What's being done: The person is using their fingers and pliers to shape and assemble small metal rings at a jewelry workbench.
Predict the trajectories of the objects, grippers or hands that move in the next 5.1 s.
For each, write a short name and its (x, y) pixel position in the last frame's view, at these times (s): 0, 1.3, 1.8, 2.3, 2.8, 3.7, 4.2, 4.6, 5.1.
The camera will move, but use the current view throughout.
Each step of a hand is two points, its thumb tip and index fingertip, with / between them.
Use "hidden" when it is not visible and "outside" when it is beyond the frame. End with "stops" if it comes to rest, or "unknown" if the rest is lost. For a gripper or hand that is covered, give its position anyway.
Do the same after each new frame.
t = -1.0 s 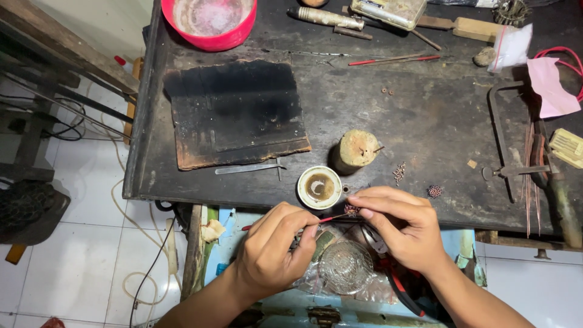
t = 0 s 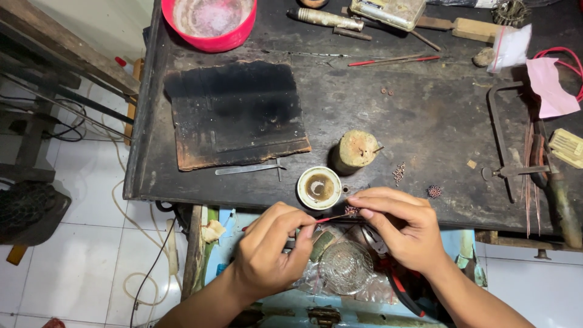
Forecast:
thin red-handled applicator stick: (327, 220) (308, 200) (328, 210) (328, 211) (310, 204) (293, 199) stops
copper ball of tiny rings: (351, 210) (362, 195) (356, 203) (354, 205) (357, 201) (332, 214) (270, 153) (235, 119) (236, 119)
left hand: (309, 225)/(310, 222) (296, 201)/(298, 206) (309, 219)/(309, 214) (310, 218)/(311, 216) (295, 210)/(297, 211) (335, 234)/(312, 216) (315, 207)/(309, 198) (238, 123)/(228, 129) (241, 125)/(230, 127)
right hand: (364, 209)/(351, 204) (368, 204)/(369, 192) (362, 212)/(363, 199) (360, 213)/(362, 202) (364, 213)/(364, 197) (349, 220)/(347, 211) (347, 228)/(352, 196) (343, 231)/(344, 202) (337, 234)/(335, 209)

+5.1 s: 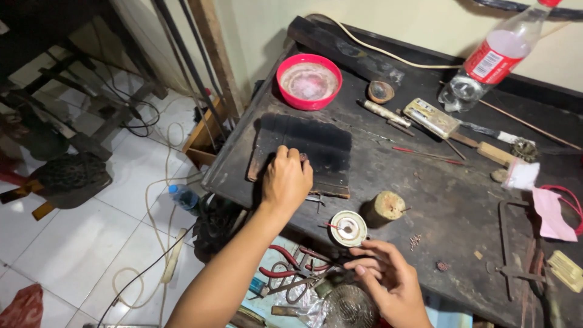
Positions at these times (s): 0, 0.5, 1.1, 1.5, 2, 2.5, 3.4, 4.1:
copper ball of tiny rings: (303, 158) (303, 159) (319, 160) stops
darker copper ball of tiny rings: (442, 266) (442, 266) (450, 268) (403, 265) (376, 223) (380, 225) (392, 246) (393, 249)
left hand: (306, 163)/(297, 162) (307, 165)/(298, 160) (342, 189)/(341, 184) (403, 271)/(414, 254) (380, 234)/(380, 215) (382, 237)/(384, 221) (395, 256)/(398, 241) (395, 261)/(398, 243)
right hand: (359, 267)/(362, 247) (350, 288)/(344, 274) (446, 273)/(451, 258) (401, 279)/(413, 260) (426, 258)/(427, 256) (434, 255)/(432, 257) (435, 283)/(444, 274) (437, 282)/(441, 272)

